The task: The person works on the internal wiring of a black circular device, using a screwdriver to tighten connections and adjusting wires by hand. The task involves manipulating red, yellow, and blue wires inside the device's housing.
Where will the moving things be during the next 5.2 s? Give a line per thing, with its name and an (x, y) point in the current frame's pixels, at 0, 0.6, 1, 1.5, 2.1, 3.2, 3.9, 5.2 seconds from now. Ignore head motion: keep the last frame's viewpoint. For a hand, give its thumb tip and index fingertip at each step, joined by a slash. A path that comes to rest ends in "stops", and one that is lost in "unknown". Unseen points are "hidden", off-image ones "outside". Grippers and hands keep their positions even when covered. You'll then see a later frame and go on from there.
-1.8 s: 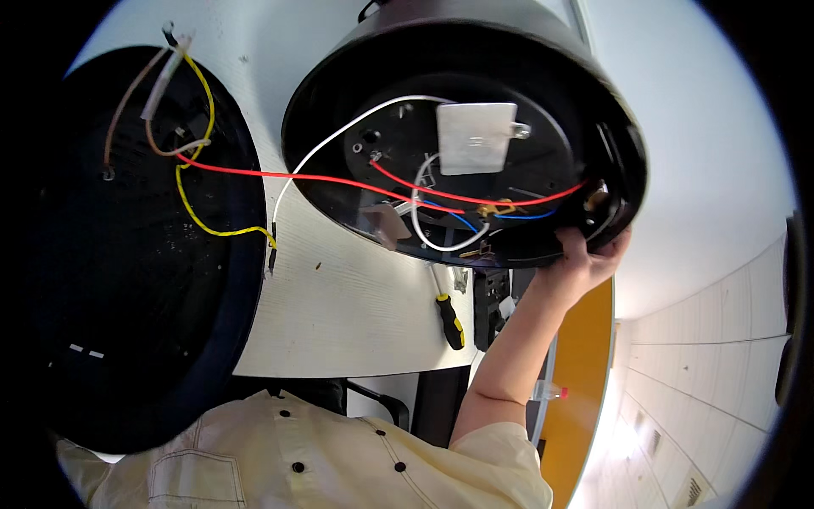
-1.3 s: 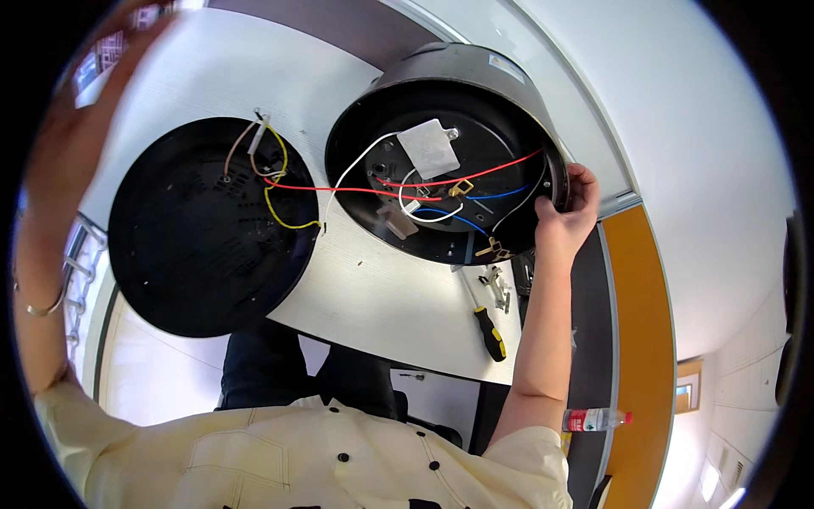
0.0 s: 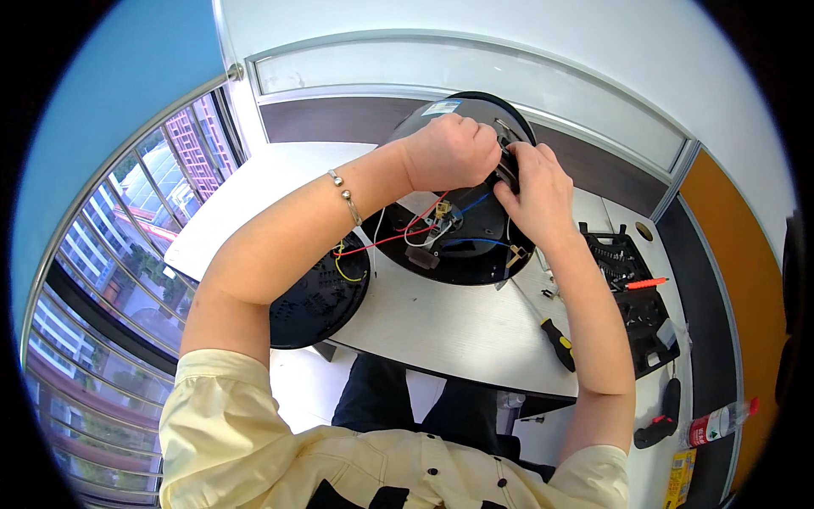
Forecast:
black and yellow screwdriver: (549, 330) (549, 330) (549, 330) (549, 326) (548, 321) (495, 321) (499, 295) (503, 287)
right hand: (503, 183)/(512, 153) (504, 181)/(511, 154) (511, 183)/(522, 145) (554, 346)/(562, 340) (554, 347)/(564, 332) (488, 348)/(489, 330) (502, 317)/(485, 304) (493, 311)/(491, 292)

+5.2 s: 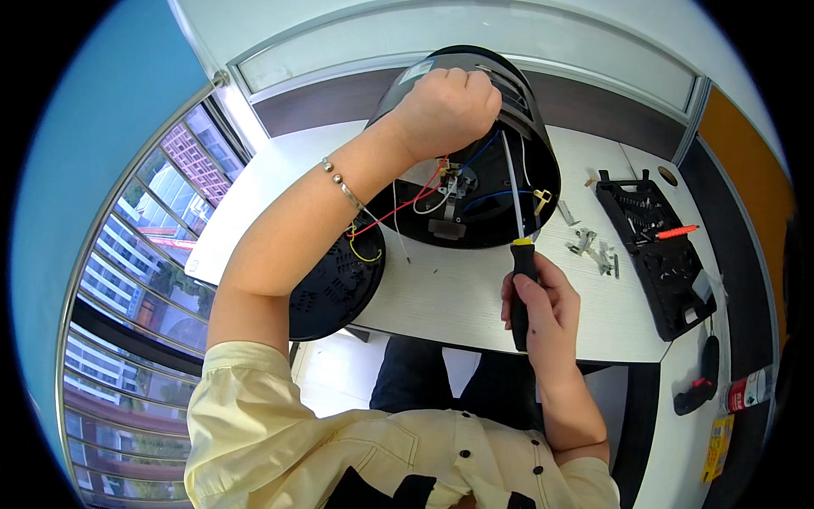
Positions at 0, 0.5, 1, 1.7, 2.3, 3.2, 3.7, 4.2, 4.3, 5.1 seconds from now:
black and yellow screwdriver: (523, 249) (524, 244) (538, 244) (534, 244) (531, 239) (493, 335) (525, 351) (536, 277) (532, 267) (531, 244)
left hand: (468, 107)/(469, 105) (467, 106)/(470, 104) (479, 104)/(477, 102) (486, 104)/(480, 99) (475, 105)/(475, 101) (465, 105)/(466, 103) stops
right hand: (515, 277)/(510, 256) (514, 272)/(532, 243) (547, 252)/(510, 237) (520, 247)/(516, 233) (523, 217)/(513, 245) (482, 332)/(472, 338) (511, 386)/(514, 362) (538, 321)/(537, 286) (536, 307)/(534, 274) (532, 281)/(532, 253)

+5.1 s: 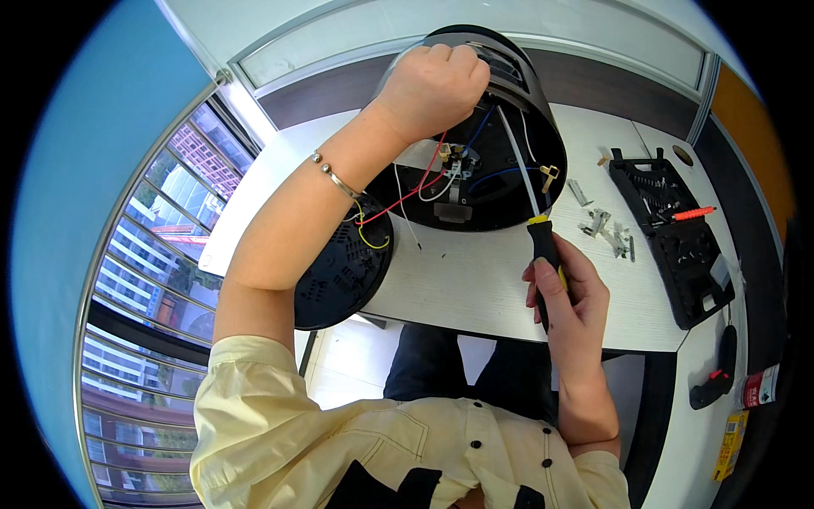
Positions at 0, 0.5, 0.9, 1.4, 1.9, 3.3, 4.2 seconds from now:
right hand: (540, 265)/(541, 236) (537, 267)/(542, 233) (537, 265)/(543, 234) (542, 262)/(542, 237) (544, 253)/(529, 239) (539, 239)/(556, 233) (533, 224)/(540, 226)

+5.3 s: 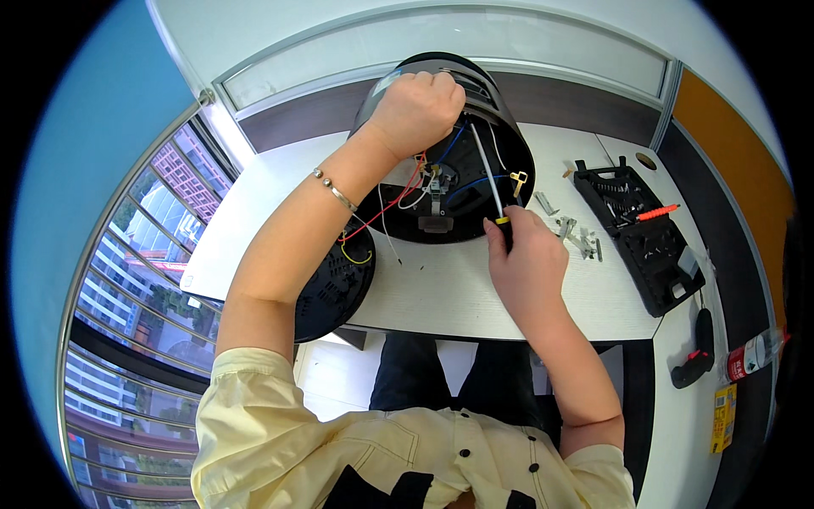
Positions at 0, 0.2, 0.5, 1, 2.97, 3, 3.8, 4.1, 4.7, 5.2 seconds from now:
black and yellow screwdriver: (502, 223) (506, 221) (486, 313) (489, 344) (502, 226) stops
right hand: (493, 224)/(506, 224) (500, 222)/(513, 221) (475, 298)/(471, 316) (489, 372)/(478, 354) (500, 233)/(478, 244) (500, 233)/(478, 244) (499, 230)/(487, 242) (499, 242)/(512, 250) (496, 233)/(490, 223) (491, 235)/(496, 231)

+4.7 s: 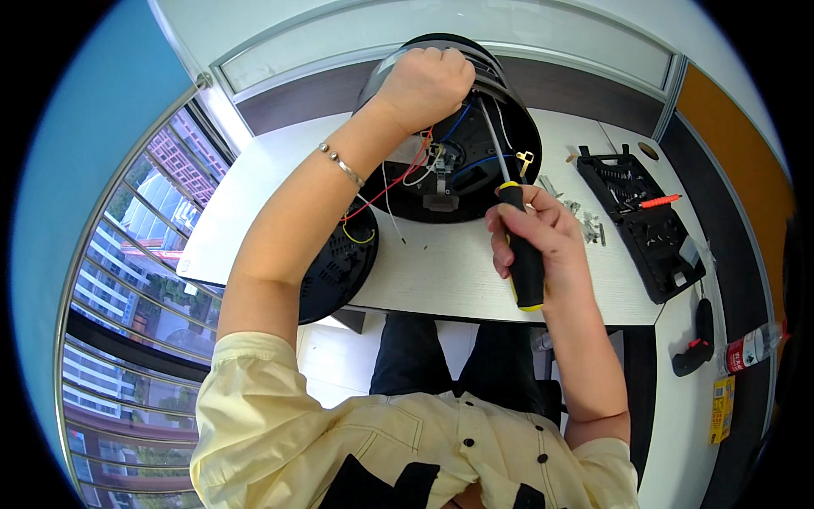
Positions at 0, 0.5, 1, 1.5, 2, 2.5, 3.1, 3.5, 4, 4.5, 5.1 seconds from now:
black and yellow screwdriver: (510, 196) (510, 200) (516, 198) (510, 197) (524, 190) (507, 315) (523, 302) (506, 216) (498, 205) (502, 204) (507, 203)
right hand: (505, 210)/(498, 201) (497, 214)/(501, 211) (504, 207)/(515, 204) (501, 182)/(497, 198) (524, 202)/(528, 195) (511, 301)/(483, 311) (513, 327)/(505, 295) (489, 227)/(484, 218) (490, 206)/(479, 209) (496, 202)/(473, 209) (505, 199)/(477, 210)

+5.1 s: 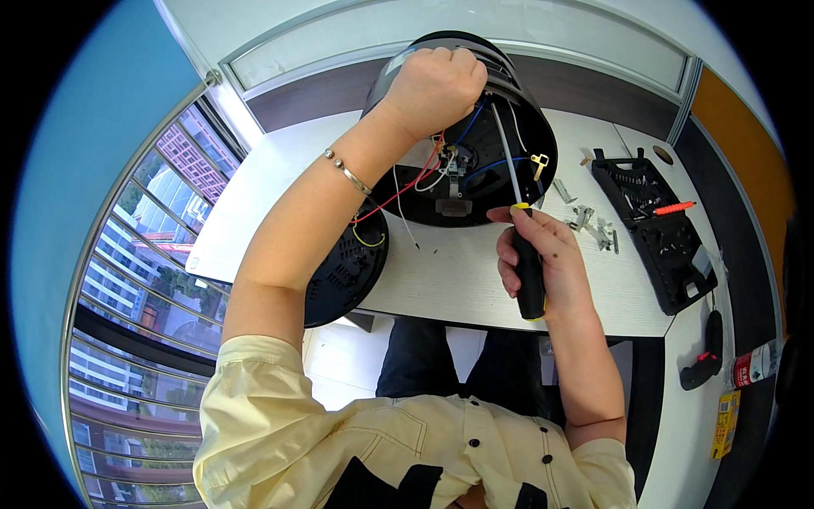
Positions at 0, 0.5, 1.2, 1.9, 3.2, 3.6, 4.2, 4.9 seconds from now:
black and yellow screwdriver: (521, 211) (525, 211) (535, 209) (546, 205) (529, 245) (517, 217) (519, 215) (547, 206)
right hand: (519, 207)/(490, 217) (525, 207)/(496, 218) (515, 223)/(516, 222) (545, 216)/(558, 201) (525, 249)/(513, 233) (511, 219)/(506, 209) (512, 215)/(505, 206) (546, 206)/(558, 191)

